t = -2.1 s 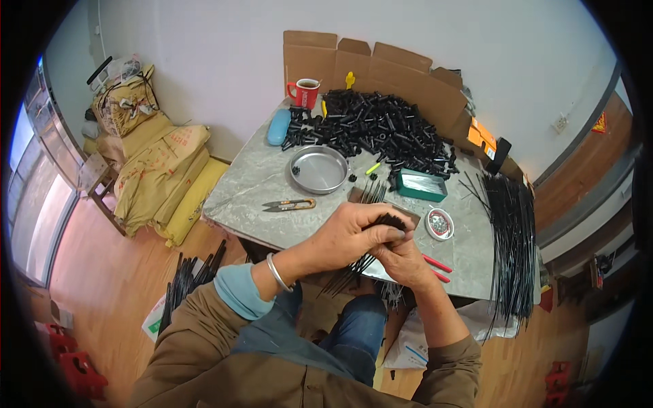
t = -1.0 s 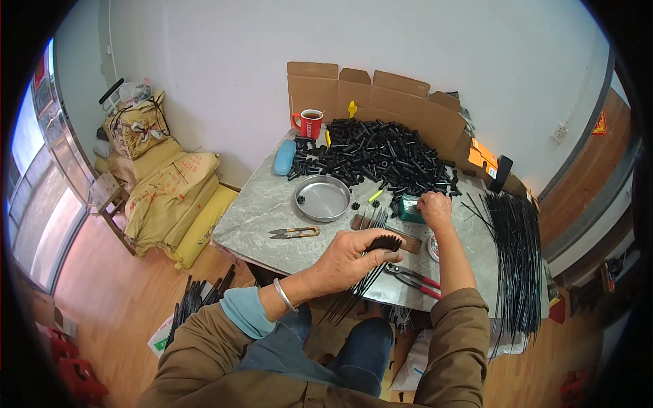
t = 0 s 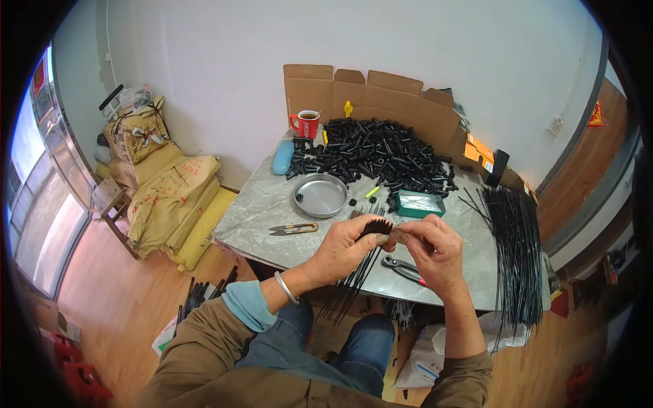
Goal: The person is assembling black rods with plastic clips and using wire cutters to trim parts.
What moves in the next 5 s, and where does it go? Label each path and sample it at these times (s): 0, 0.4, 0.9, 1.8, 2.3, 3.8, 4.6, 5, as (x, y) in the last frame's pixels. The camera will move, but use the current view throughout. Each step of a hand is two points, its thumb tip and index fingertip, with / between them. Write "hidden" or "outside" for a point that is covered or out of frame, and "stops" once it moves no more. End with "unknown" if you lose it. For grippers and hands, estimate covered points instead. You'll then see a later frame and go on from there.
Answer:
bundle of black rods: (361, 265) (363, 265) (365, 269) (368, 271) stops
left hand: (383, 238)/(392, 234) (387, 241)/(397, 237) (393, 249)/(401, 239) (389, 260)/(398, 243) (386, 251)/(391, 239) (392, 250)/(395, 244) (396, 253)/(394, 239) (392, 255)/(390, 237)

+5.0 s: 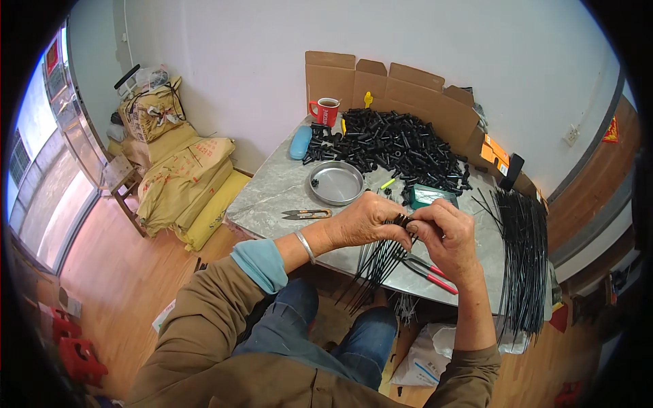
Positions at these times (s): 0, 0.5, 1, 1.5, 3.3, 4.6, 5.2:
bundle of black rods: (384, 258) (380, 256) (396, 251) (403, 251) (366, 253) (362, 251) (361, 250)
left hand: (405, 247)/(404, 228) (412, 246)/(414, 230) (395, 282)/(406, 262) (383, 284)/(389, 240) (364, 301)/(380, 255) stops
right hand: (416, 224)/(419, 218) (413, 221)/(414, 197) (404, 207)/(415, 211) (448, 171)/(440, 174) (413, 212)/(412, 209) unknown

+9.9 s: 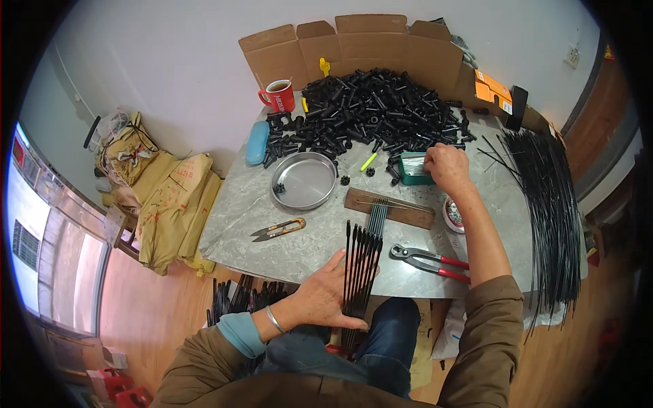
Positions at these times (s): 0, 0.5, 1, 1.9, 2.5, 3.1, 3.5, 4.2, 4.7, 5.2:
bundle of black rods: (361, 265) (360, 267) hidden hidden hidden (364, 264) (307, 225) (347, 364) (374, 263) (331, 311)
thin silver wire: hidden hidden hidden hidden hidden (391, 232) hidden hidden hidden (322, 290)
thin silver wire: (386, 205) (380, 203) (376, 202) (372, 201) (374, 202) hidden hidden hidden hidden hidden
right hand: (432, 162)/(431, 162) (404, 197)/(401, 195) (396, 194)/(393, 195) (396, 193)/(397, 193) (389, 191)/(387, 184) (397, 208)/(387, 192) (357, 248)/(348, 231) (350, 374)/(352, 371) (333, 350)/(329, 332) (334, 367)/(334, 361)

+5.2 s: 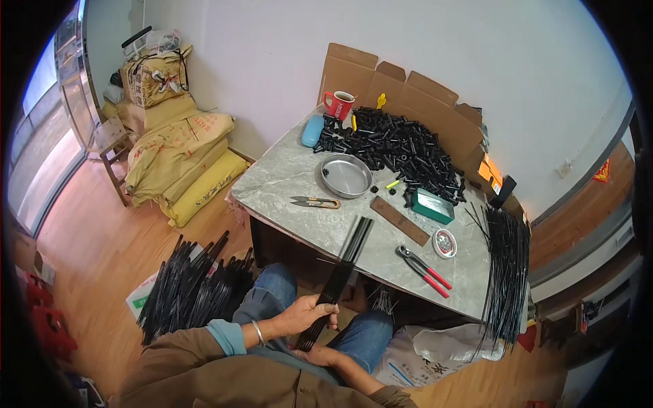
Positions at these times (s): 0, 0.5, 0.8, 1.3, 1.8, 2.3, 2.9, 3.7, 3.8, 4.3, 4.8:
bundle of black rods: (336, 283) (381, 297) (340, 338) (337, 340) (348, 328) (359, 324) (357, 329) (355, 327) (356, 330) (347, 333) (331, 338)
thin silver wire: (335, 263) (366, 300) (362, 299) (372, 305) (364, 300) (368, 302) (372, 303) (369, 303) (370, 304) (376, 298) (361, 301)
thin silver wire: hidden (390, 306) (373, 297) (375, 300) (371, 296) (374, 297) (377, 299) (375, 300) (376, 301) (380, 294) (365, 296)
black plastic tubular clip: hidden hidden hidden hidden hidden hidden hidden hidden (393, 143) (351, 271) (333, 270)
left hand: (333, 307)/(337, 313) (371, 308)/(373, 319) (366, 302)/(368, 314) (365, 312)/(374, 301) (391, 159)/(391, 159) (384, 157)/(380, 149) (388, 126)/(385, 127) (390, 158)/(384, 152) (398, 151)/(391, 145) (364, 277)/(365, 276) (351, 278)/(351, 273)
right hand: (293, 351)/(291, 347) (423, 277)/(404, 263) (490, 363)/(445, 356) (344, 323)/(339, 315) (354, 308)/(345, 305) (361, 305)/(352, 302) (365, 313)/(356, 311) (364, 312)/(354, 309) (363, 310)/(355, 308) (362, 306)/(353, 305) (346, 311)/(339, 311)

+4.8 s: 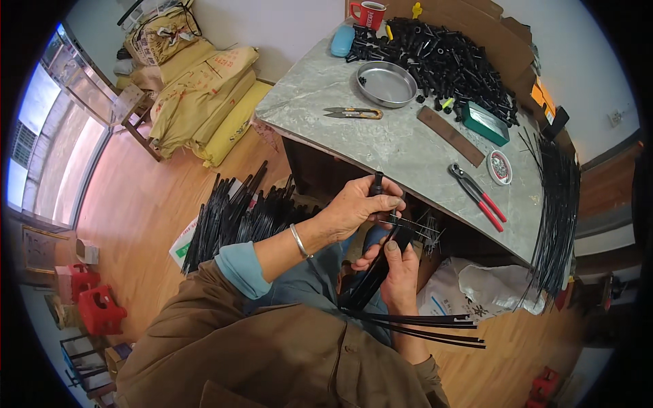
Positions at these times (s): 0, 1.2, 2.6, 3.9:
thin silver wire: (408, 228) (410, 226) (409, 226) (393, 220)
thin silver wire: (413, 223) (415, 220) (413, 219) (401, 216)
black plastic tubular clip: (377, 191) (381, 187) (380, 185) (366, 211)
left hand: (397, 200)/(397, 195) (403, 196)/(400, 193) (403, 197)/(399, 195) (391, 221)/(391, 215)
right hand: (391, 241)/(383, 240) (394, 238)/(385, 239) (388, 235)/(383, 234) (378, 239)/(367, 241)

